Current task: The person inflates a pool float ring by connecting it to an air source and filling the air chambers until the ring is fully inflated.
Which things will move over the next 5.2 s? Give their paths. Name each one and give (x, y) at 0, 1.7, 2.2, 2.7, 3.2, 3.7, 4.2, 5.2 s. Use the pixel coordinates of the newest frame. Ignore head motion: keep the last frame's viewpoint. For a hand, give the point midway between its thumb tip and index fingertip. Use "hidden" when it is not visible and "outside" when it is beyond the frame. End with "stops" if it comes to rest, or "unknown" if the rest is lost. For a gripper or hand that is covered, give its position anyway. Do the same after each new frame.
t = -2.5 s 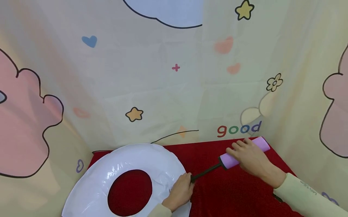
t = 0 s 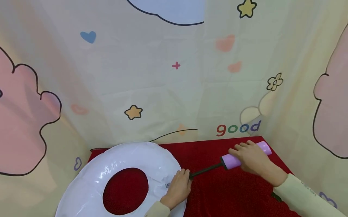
white inflatable pool ring: (123, 185) (125, 185) (129, 186) (129, 186) (130, 186) (133, 186) (126, 186) (124, 185)
purple hand air pump: (234, 160) (230, 159) (214, 168) (230, 161) (224, 169) (221, 169) (234, 161) (232, 158)
left hand: (191, 174) (193, 176) (197, 174) (197, 175) (196, 177) (200, 176) (194, 177) (193, 173)

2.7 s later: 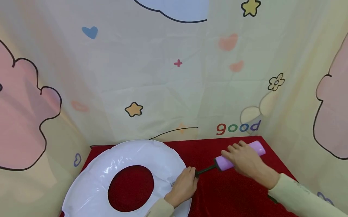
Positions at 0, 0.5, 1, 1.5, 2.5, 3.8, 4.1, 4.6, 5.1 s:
purple hand air pump: (230, 160) (223, 167) (221, 168) (233, 160) (232, 157) (218, 168) (233, 157) (215, 168) (227, 159)
right hand: (224, 158) (221, 163) (217, 164) (230, 158) (226, 156) (215, 164) (231, 155) (212, 164) (223, 155)

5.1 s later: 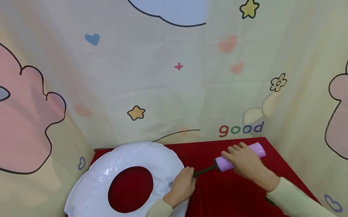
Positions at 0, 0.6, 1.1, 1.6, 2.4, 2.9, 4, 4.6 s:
purple hand air pump: (229, 162) (230, 161) (218, 168) (233, 162) (229, 161) (219, 168) (233, 160) (224, 168)
right hand: (225, 157) (228, 157) (214, 163) unknown

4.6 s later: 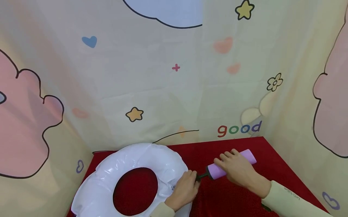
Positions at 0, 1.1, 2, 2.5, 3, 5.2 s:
white inflatable pool ring: (133, 186) (126, 185) (127, 185) (130, 186) (137, 186) (123, 185)
purple hand air pump: (223, 168) (232, 157) (228, 161) (223, 169) (222, 166) (232, 161)
left hand: (197, 177) (193, 175) (193, 175) (195, 178) (201, 173) (190, 177)

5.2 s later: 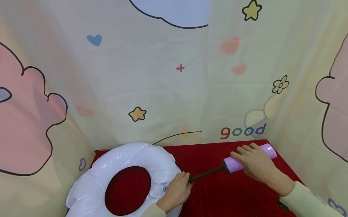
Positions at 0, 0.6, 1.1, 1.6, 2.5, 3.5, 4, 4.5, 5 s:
white inflatable pool ring: (125, 185) (133, 185) (136, 186) (127, 183) (124, 183) (134, 184) (129, 184) (132, 185) (127, 185)
purple hand air pump: (235, 163) (224, 173) (225, 172) (236, 161) (233, 163) (226, 169) (231, 165) (217, 172) (233, 160)
left hand: (192, 178) (198, 179) (202, 178) (193, 175) (190, 175) (199, 176) (193, 177) (197, 176) (193, 176)

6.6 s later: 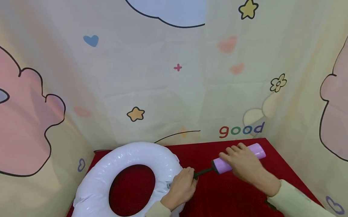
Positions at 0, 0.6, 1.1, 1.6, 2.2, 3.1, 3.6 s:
white inflatable pool ring: (130, 184) (124, 183) (133, 184) (124, 183) (126, 184) (122, 184) (130, 184)
purple hand air pump: (228, 163) (227, 157) (215, 166) (230, 159) (227, 162) (232, 155) (218, 169)
right hand: (225, 159) (226, 155) (211, 163) (226, 156) (224, 159) (228, 153) (212, 166)

